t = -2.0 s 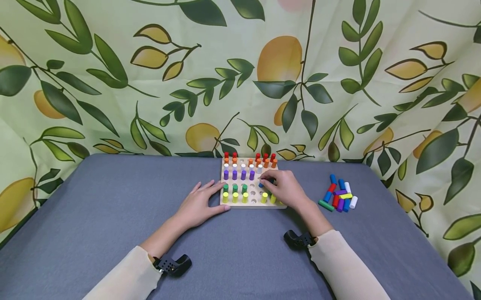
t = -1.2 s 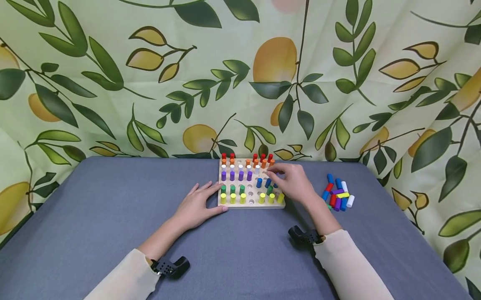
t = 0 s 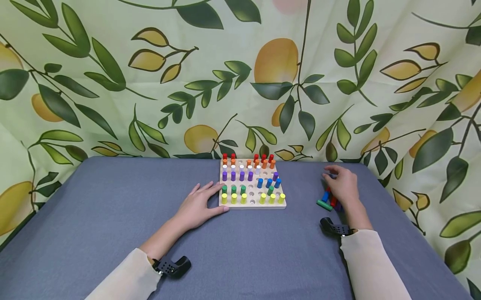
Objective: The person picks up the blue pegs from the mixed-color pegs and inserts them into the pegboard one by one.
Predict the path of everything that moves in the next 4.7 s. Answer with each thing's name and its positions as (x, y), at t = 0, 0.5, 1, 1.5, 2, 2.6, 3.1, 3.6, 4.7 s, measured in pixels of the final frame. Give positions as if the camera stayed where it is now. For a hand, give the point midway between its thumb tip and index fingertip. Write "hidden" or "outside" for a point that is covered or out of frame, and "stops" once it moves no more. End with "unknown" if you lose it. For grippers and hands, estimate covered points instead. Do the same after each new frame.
blue peg: hidden (325, 176) (322, 175) (320, 173) (315, 172) (310, 176) (294, 163) (271, 166) (252, 178)
right hand: (329, 172) (327, 175) (327, 173) (323, 171) (315, 170) (313, 169) (297, 158) (273, 163) (252, 180)

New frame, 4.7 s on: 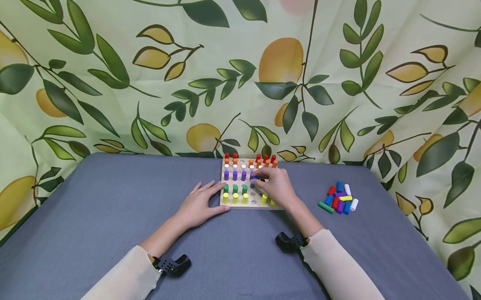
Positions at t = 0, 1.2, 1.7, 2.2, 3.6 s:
right hand: (254, 180) (253, 181) (252, 183) (255, 179) (339, 173)

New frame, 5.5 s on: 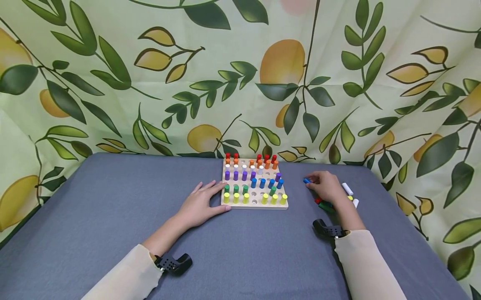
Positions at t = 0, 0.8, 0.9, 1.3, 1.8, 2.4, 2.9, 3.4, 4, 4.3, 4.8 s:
blue peg: (308, 181) (298, 169) (296, 166) (282, 163) (263, 166) (247, 169) (245, 177) (244, 180) stops
right hand: (310, 181) (298, 169) (296, 167) (283, 164) (263, 164) (246, 164) (245, 175) (245, 178) stops

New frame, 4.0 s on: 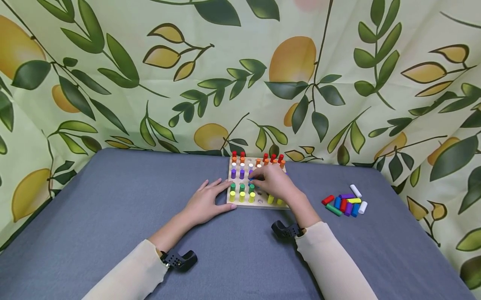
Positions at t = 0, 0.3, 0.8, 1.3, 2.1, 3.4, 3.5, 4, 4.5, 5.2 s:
right hand: (251, 182) (251, 181) (252, 180) (257, 174) (323, 194) (359, 211) (359, 211) (360, 212) (356, 207) (356, 210)

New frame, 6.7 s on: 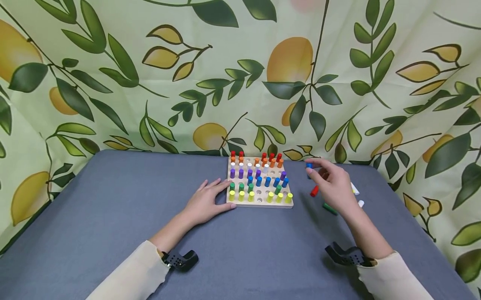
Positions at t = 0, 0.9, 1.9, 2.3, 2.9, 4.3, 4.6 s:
blue peg: (309, 169) (246, 159) (240, 177) stops
right hand: (309, 166) (246, 156) (239, 180) (240, 179) (240, 178) (257, 176) (289, 181)

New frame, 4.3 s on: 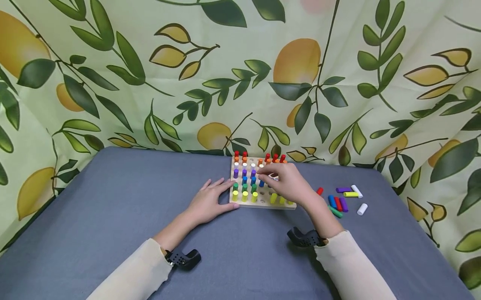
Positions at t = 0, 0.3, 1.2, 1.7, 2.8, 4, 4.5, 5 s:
right hand: (262, 177) (293, 182) (333, 198) (334, 199) (336, 195) (336, 195) (334, 196) (330, 201)

